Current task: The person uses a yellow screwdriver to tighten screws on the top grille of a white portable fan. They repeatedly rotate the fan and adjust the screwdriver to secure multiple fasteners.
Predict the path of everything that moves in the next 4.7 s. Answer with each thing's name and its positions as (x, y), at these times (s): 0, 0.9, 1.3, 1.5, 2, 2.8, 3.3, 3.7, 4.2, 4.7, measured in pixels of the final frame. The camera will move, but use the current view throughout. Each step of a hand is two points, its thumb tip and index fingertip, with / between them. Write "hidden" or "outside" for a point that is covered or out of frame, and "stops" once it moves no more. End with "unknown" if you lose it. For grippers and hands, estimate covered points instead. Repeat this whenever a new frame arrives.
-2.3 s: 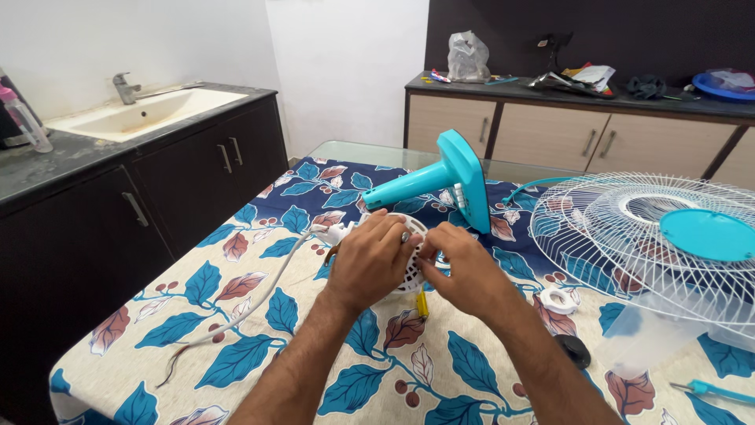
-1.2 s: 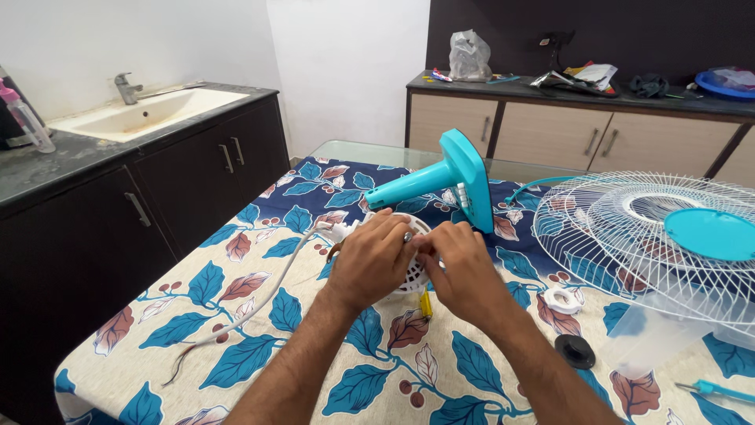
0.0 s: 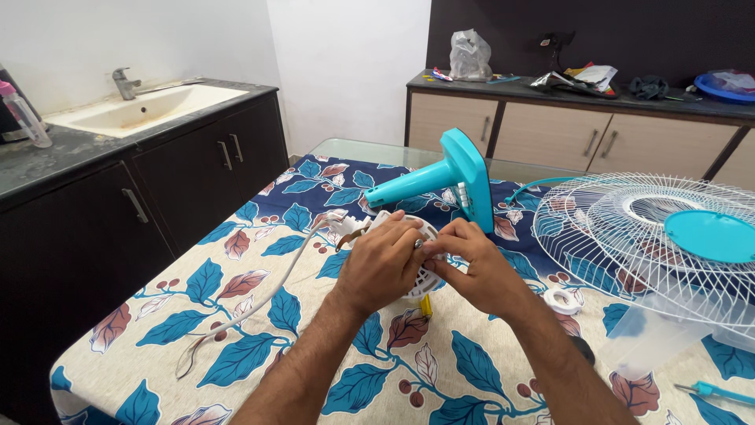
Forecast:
yellow screwdriver: (426, 305) (426, 305) (426, 305) (426, 305) (420, 305) (487, 235) (471, 243) (457, 244) stops
left hand: (426, 244)/(415, 244) (426, 236)/(414, 241) (422, 234)/(415, 231) (423, 235)/(415, 230) (428, 236)/(418, 231) (433, 237)/(424, 231) stops
right hand: (426, 268)/(421, 258) (425, 264)/(419, 243) (429, 259)/(422, 243) (458, 247)/(458, 244) (417, 312)/(437, 305) (503, 242)/(497, 220) (483, 250)/(484, 235) (458, 232)/(465, 233) (465, 240)/(470, 232) (461, 241)/(465, 234)

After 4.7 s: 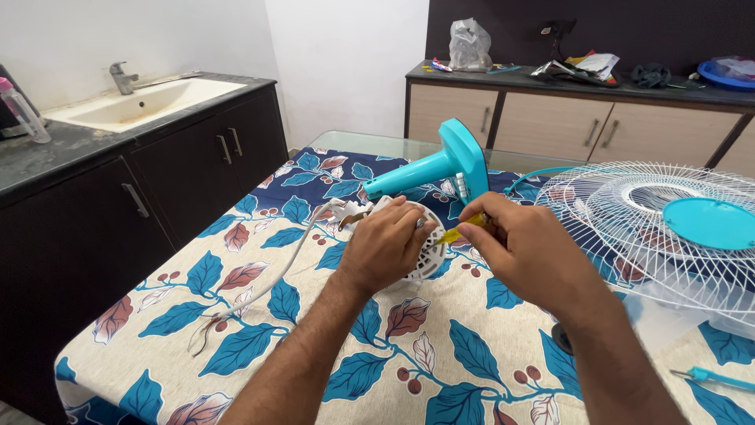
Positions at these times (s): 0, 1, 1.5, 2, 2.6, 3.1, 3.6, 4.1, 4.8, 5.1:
yellow screwdriver: (455, 233) (458, 238) (459, 238) (458, 238) (458, 243) (457, 241) (471, 241) (459, 241) (459, 239) (450, 231)
right hand: (458, 229)/(462, 222) (462, 212)/(478, 228) (451, 235)/(464, 226) (463, 230)/(483, 241) (461, 232)/(477, 242) (464, 238)/(484, 244) (455, 243)/(462, 228) (456, 236)/(481, 245) (457, 246)/(467, 238) (444, 224)/(468, 227)

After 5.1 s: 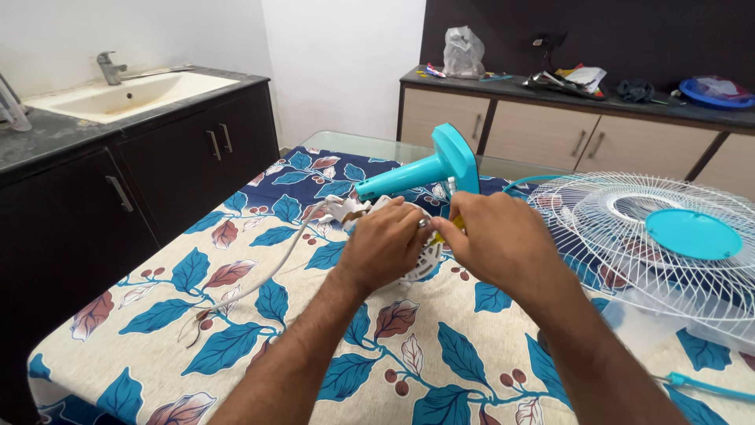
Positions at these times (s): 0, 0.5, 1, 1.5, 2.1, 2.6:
white fan motor housing: (408, 240) (411, 243) (396, 240) (390, 236) (395, 230) (396, 230)
yellow screwdriver: (444, 233) (441, 236) (440, 232) (435, 224) (419, 206) (421, 207)
left hand: (432, 224)/(419, 231) (433, 227)/(421, 232) (418, 211)/(406, 222) (407, 202)/(397, 212) (411, 199)/(398, 214) (410, 205)/(403, 214)
right hand: (438, 227)/(460, 230) (437, 237)/(461, 237) (433, 242)/(454, 234) (440, 236)/(442, 225) (422, 209)/(427, 201) (415, 214)/(436, 210)

